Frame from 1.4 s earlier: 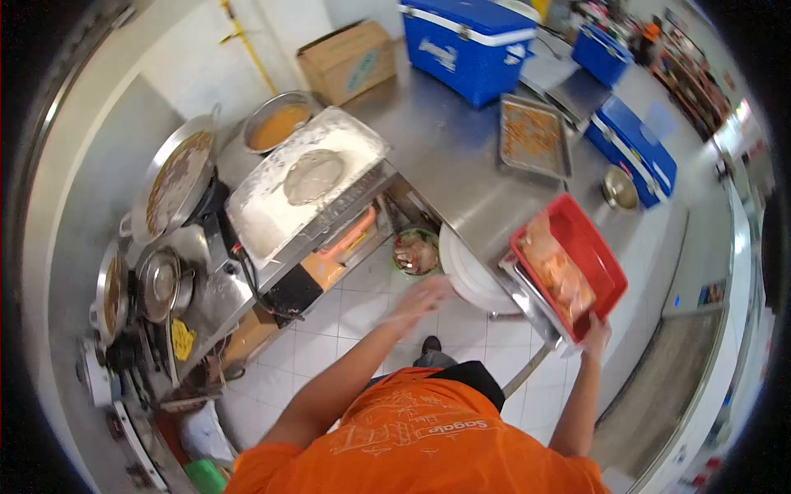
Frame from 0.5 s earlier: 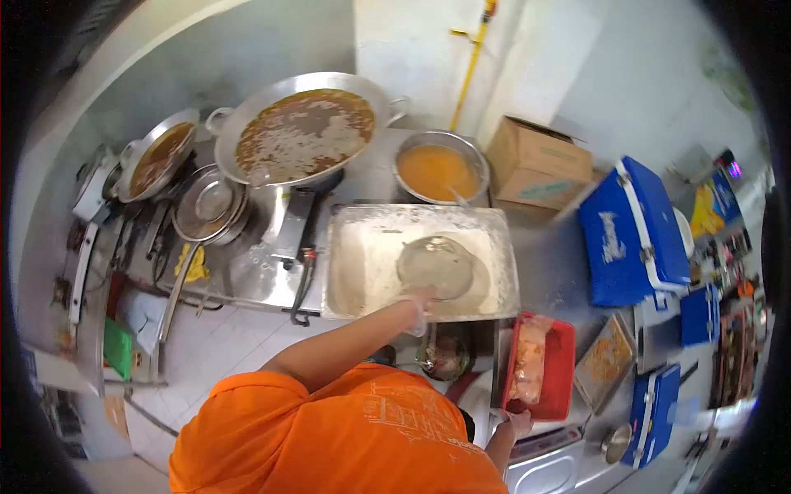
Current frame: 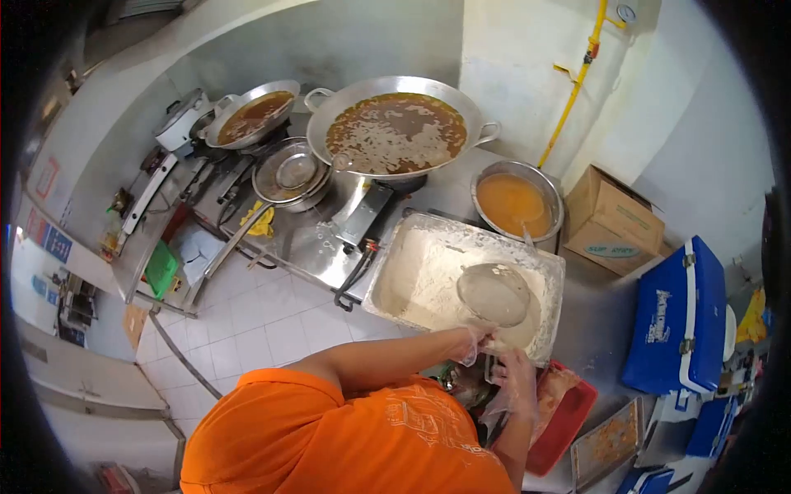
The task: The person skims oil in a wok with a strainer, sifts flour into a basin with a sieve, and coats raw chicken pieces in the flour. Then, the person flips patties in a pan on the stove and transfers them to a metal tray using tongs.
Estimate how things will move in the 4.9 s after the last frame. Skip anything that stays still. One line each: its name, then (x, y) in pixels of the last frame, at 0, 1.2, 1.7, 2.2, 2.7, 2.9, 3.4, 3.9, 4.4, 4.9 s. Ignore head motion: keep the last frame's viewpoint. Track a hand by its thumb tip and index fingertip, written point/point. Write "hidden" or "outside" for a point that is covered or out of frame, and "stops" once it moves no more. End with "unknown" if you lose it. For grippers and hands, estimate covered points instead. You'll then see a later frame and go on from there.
large long-handled mesh strainer: (289, 173) (289, 173) (289, 173) (289, 173) (289, 172) (283, 171) (288, 157) (282, 150) (282, 169) (298, 155)
small mesh skimmer: (294, 169) (294, 169) (294, 169) (294, 169) (294, 169) (294, 169) (302, 171) (291, 166) (453, 106) hidden
left hand: (496, 330)/(492, 337) (226, 271)/(228, 272) (270, 169)/(274, 152) (318, 144)/(322, 140) (247, 217)/(248, 218) (238, 217)/(241, 223) (220, 220)/(222, 219) (213, 217)/(216, 214) (229, 212)/(233, 215) (251, 196)/(256, 200)
right hand: (511, 358)/(511, 352) (302, 186)/(309, 165) (347, 253)/(340, 251) (349, 253)/(347, 254) (342, 248)/(342, 254) (338, 249)/(345, 255) (255, 200)/(262, 195) (276, 195)/(278, 184) (414, 135)/(423, 138) (377, 156)/(382, 155)

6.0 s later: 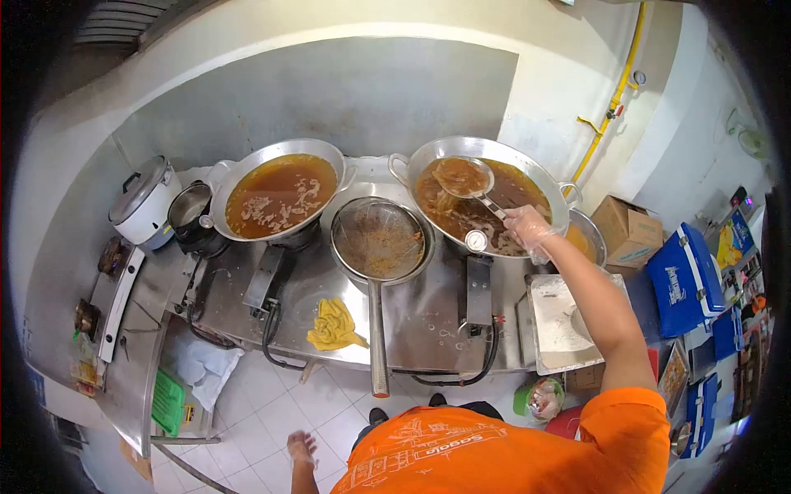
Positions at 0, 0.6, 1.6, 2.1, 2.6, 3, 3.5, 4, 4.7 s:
small mesh skimmer: (462, 177) (468, 174) (412, 151) (542, 196) (510, 209) (440, 190) hidden hidden (505, 157)
left hand: (301, 433)/(302, 434) (316, 453)/(319, 454) (326, 453)/(327, 454) (328, 451)/(328, 451) (332, 455)/(332, 456) (317, 412)/(320, 418) (516, 414)/(512, 400) (480, 431)/(474, 429) (271, 386)/(274, 392)
right hand: (506, 222)/(500, 220) (514, 220)/(509, 214) (483, 216)/(487, 216) (559, 231)/(559, 233) (503, 241)/(501, 240) (503, 232)/(493, 226) (461, 230)/(454, 223) (440, 256)/(433, 247) (546, 200)/(544, 195)

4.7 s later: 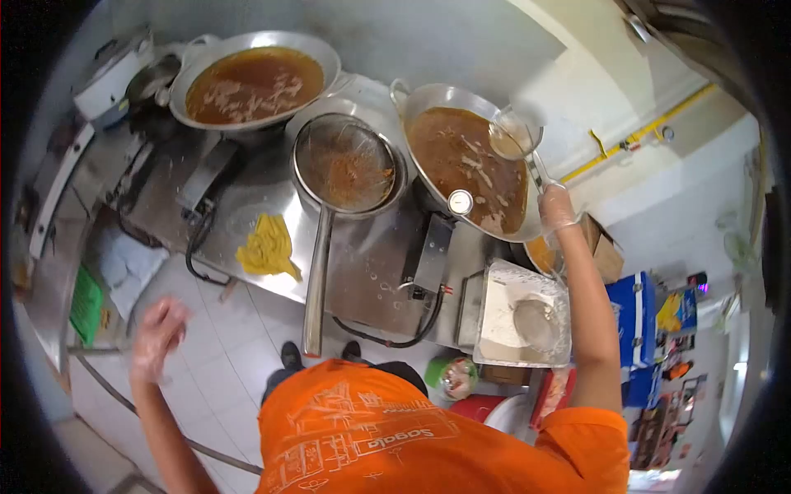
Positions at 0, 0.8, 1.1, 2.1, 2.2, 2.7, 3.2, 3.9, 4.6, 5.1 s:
small mesh skimmer: (515, 131) (468, 127) (445, 126) (374, 106) (387, 98) (539, 140) (523, 200) (446, 138) (362, 109) (517, 115)
left hand: (184, 321)/(186, 326) (237, 410)/(235, 404) (234, 395)/(234, 393) (234, 387)/(237, 393) (234, 386)/(237, 391) (242, 381)/(240, 372) (249, 379)/(248, 375) (238, 398)/(239, 393) (230, 400)/(232, 395) (227, 395)/(230, 393)
right hand: (545, 192)/(544, 186) (492, 200)/(490, 197) (486, 192)/(478, 180) (495, 180)/(477, 145) (498, 176)/(481, 145) (564, 191)/(563, 192) (527, 237)/(527, 236) (502, 213)/(488, 204) (480, 197)/(468, 158) (548, 183)/(548, 174)

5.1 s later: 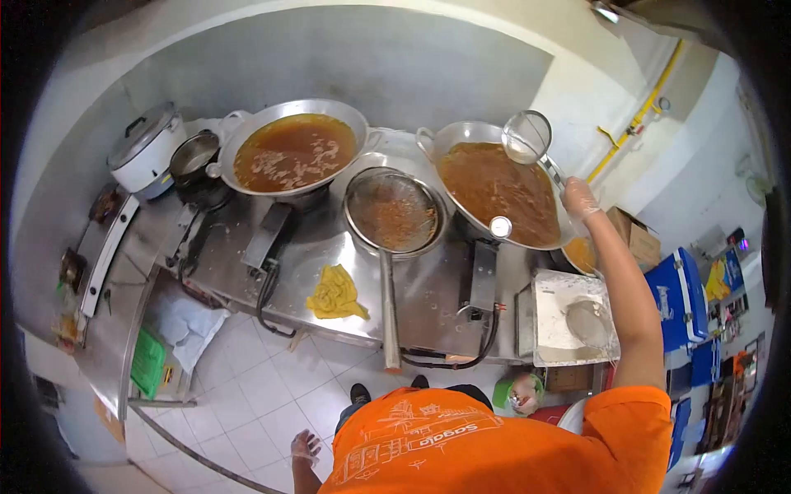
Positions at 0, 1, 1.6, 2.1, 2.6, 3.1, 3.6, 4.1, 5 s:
small mesh skimmer: (526, 137) (497, 185) (457, 149) (406, 147) (530, 151) (551, 205) (471, 194) (433, 163) (407, 219)
left hand: (304, 431)/(307, 430) (320, 443)/(324, 444) (308, 413)/(313, 413) (304, 428)/(310, 427) (308, 422)/(312, 420) (313, 418)/(317, 418) (315, 430)/(318, 431) (303, 427)/(307, 425) (280, 434)/(281, 431)
right hand: (566, 189)/(564, 182) (520, 212)/(518, 212) (541, 199)/(533, 192) (522, 193)/(506, 169) (572, 190)/(573, 188) (567, 228)/(565, 228) (526, 231)/(520, 231) (504, 227)/(499, 217) (457, 323)/(465, 317)

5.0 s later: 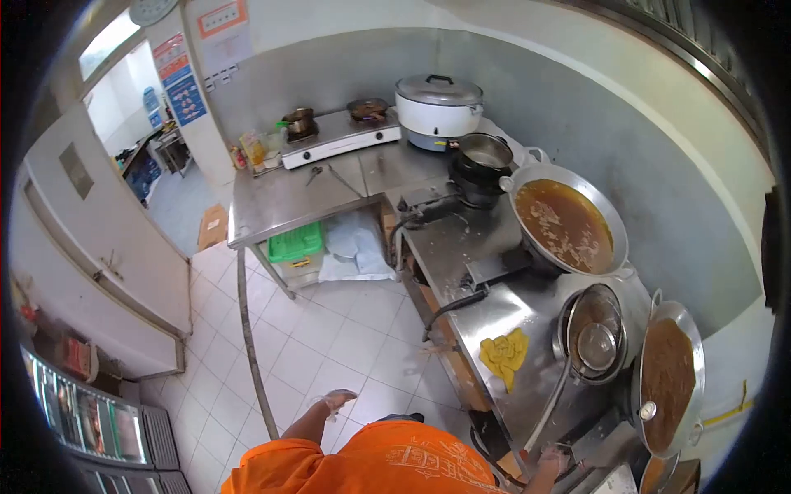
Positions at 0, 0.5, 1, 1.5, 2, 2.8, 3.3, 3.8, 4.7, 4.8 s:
round flour sieve: outside outside outside outside outside outside (608, 485) (601, 476) (596, 490) outside
rectangular metal flour basin: (611, 482) (611, 482) (611, 482) (611, 482) outside stops
left hand: (357, 397)/(357, 395) (358, 416)/(356, 414) (505, 469)/(512, 466) outside outside/(596, 492) unknown
right hand: (547, 449)/(554, 450) (567, 454)/(569, 447) outside/(538, 491) outside outside unknown

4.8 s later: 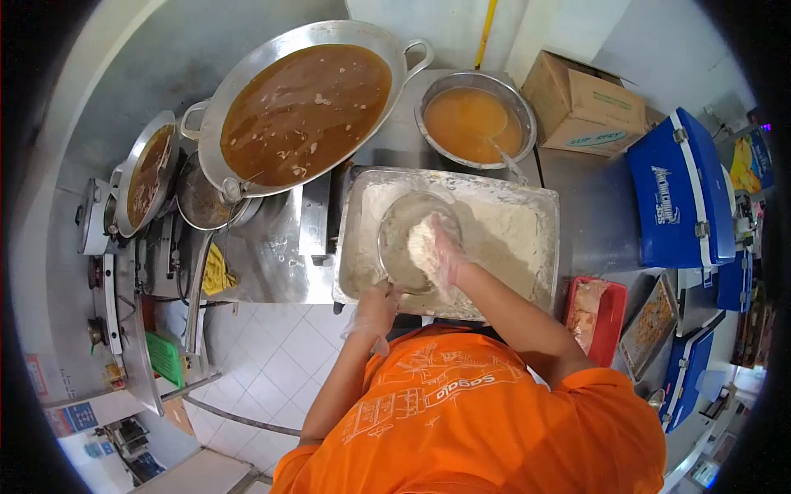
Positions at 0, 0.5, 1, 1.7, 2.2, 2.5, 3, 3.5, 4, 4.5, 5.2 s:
round flour sieve: (418, 241) (393, 223) (388, 220) (386, 221) (380, 220) (435, 245) (392, 230) (380, 223) (385, 225) stops
left hand: (400, 286)/(391, 290) (377, 276)/(373, 289) (375, 276)/(373, 286) (373, 277)/(372, 287) (376, 278)/(371, 285) (408, 286)/(398, 289) (366, 279)/(365, 288) stops
right hand: (443, 216)/(432, 226) (447, 284)/(453, 269) (494, 228)/(512, 213) (393, 268)/(390, 263) (460, 228)/(439, 233) (482, 216)/(459, 225) (482, 287)/(497, 272) (487, 232)/(506, 214) (449, 227)/(460, 218) (498, 244)/(505, 229) (439, 250)/(443, 230)

